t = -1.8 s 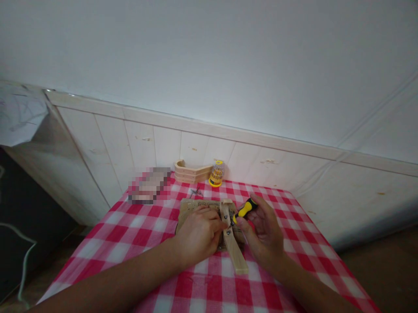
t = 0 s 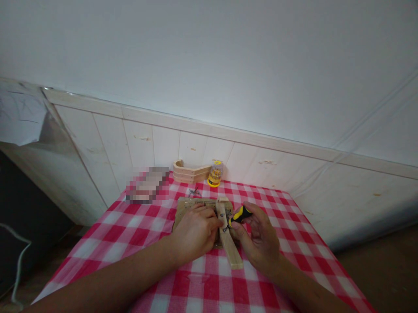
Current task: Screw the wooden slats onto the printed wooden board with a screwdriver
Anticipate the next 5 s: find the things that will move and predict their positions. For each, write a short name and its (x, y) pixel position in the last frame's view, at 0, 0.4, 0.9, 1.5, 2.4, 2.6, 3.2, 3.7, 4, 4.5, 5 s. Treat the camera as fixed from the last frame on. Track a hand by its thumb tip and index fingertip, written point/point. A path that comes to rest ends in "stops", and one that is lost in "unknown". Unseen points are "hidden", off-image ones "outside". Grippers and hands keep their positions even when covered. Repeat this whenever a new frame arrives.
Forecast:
yellow and black screwdriver: (238, 216) (239, 214) (239, 213) (248, 201) (242, 207) (241, 207) (242, 207) (241, 207) (239, 209) stops
left hand: (215, 224)/(224, 227) (215, 224)/(223, 227) (215, 224)/(223, 228) (214, 225)/(225, 226) (224, 218)/(226, 225) (224, 221)/(227, 228) (224, 220)/(227, 229) (223, 216)/(224, 217) stops
right hand: (237, 221)/(242, 203) (237, 220)/(243, 201) (237, 220)/(244, 200) (248, 203)/(257, 185) (238, 209)/(250, 190) (238, 210)/(249, 191) (238, 211)/(251, 193) (243, 207)/(251, 195) (241, 211)/(247, 198) stops

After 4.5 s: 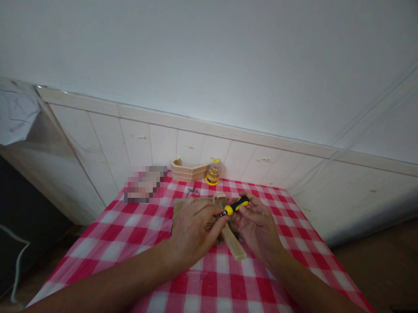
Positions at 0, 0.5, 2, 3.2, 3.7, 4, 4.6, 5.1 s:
yellow and black screwdriver: (234, 207) (235, 207) (241, 201) (249, 199) (242, 208) (240, 211) (237, 214) (236, 213)
left hand: (225, 214)/(223, 214) (224, 214)/(222, 216) (215, 207)/(216, 211) (215, 212)/(216, 206) (214, 224)/(227, 227) (214, 224)/(226, 227) (214, 225)/(223, 229) (215, 225)/(221, 230)
right hand: (240, 206)/(243, 196) (240, 206)/(243, 197) (245, 202)/(251, 194) (244, 198)/(254, 186) (239, 212)/(245, 192) (237, 216)/(243, 194) (233, 222)/(241, 200) (233, 219)/(243, 201)

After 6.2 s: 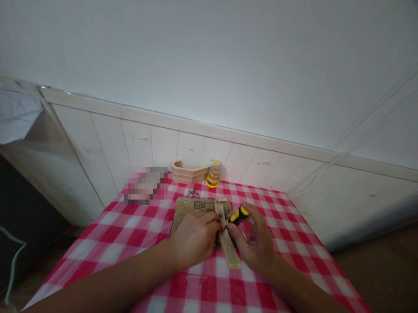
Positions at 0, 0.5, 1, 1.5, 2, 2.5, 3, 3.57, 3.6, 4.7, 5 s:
yellow and black screwdriver: (238, 217) (243, 207) (238, 203) (236, 202) (236, 204) (241, 209) (237, 214) (237, 216) (237, 216) (239, 203) (236, 204)
right hand: (233, 223)/(243, 204) (239, 213)/(252, 192) (235, 209)/(247, 190) (234, 210)/(242, 188) (233, 210)/(241, 192) (237, 214)/(249, 195) (236, 221)/(244, 201) (235, 223)/(242, 204) (234, 224)/(242, 204) (237, 211)/(247, 193) (235, 211)/(243, 192)

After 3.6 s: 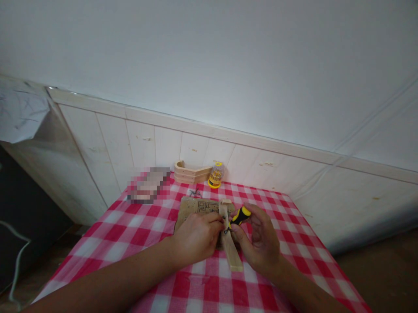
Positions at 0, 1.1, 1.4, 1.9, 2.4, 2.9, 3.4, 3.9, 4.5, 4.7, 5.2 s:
yellow and black screwdriver: (240, 217) (241, 204) (239, 204) (239, 206) (243, 214) (241, 215) (239, 219) (242, 217) (240, 220) stops
right hand: (237, 224)/(245, 205) (240, 212)/(250, 194) (238, 212)/(246, 193) (237, 213)/(244, 196) (240, 222)/(250, 203) (240, 223)/(247, 202) (236, 225)/(246, 209) (241, 226)/(249, 205) (239, 228)/(249, 211) (239, 228)/(249, 212) (238, 232)/(247, 214)

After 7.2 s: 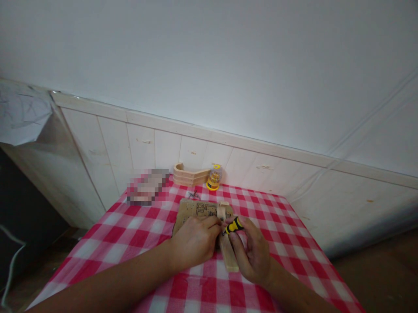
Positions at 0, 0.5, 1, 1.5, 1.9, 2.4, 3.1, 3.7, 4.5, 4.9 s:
yellow and black screwdriver: (234, 226) (234, 222) (235, 221) (235, 216) (240, 219) (235, 223) stops
left hand: (215, 232)/(220, 235) (215, 232)/(220, 236) (217, 230)/(219, 234) (223, 228)/(224, 226) (216, 228)/(220, 233) (217, 232)/(226, 233) stops
right hand: (237, 235)/(241, 219) (236, 232)/(240, 215) (237, 229)/(243, 211) (238, 224)/(239, 205) (240, 229)/(247, 209) (239, 231)/(245, 213) (238, 230)/(243, 215) (237, 231)/(241, 215) stops

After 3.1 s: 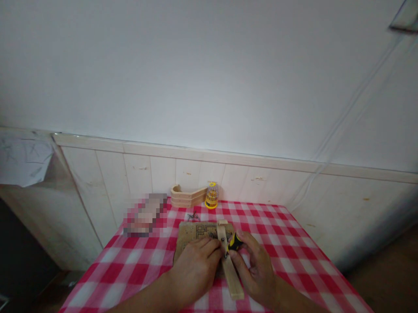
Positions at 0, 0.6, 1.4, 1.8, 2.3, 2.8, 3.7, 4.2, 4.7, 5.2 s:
yellow and black screwdriver: (233, 243) (233, 243) (233, 243) (232, 245) (232, 244) (233, 244) (236, 224) (233, 225) (233, 226) (238, 231)
right hand: (237, 250)/(239, 233) (237, 251)/(237, 233) (238, 251)/(239, 231) (239, 253)/(238, 233) (239, 252)/(237, 234) (238, 250)/(238, 233) (235, 231)/(239, 213) (233, 232)/(235, 215) (231, 232)/(235, 216) (236, 236)/(242, 217)

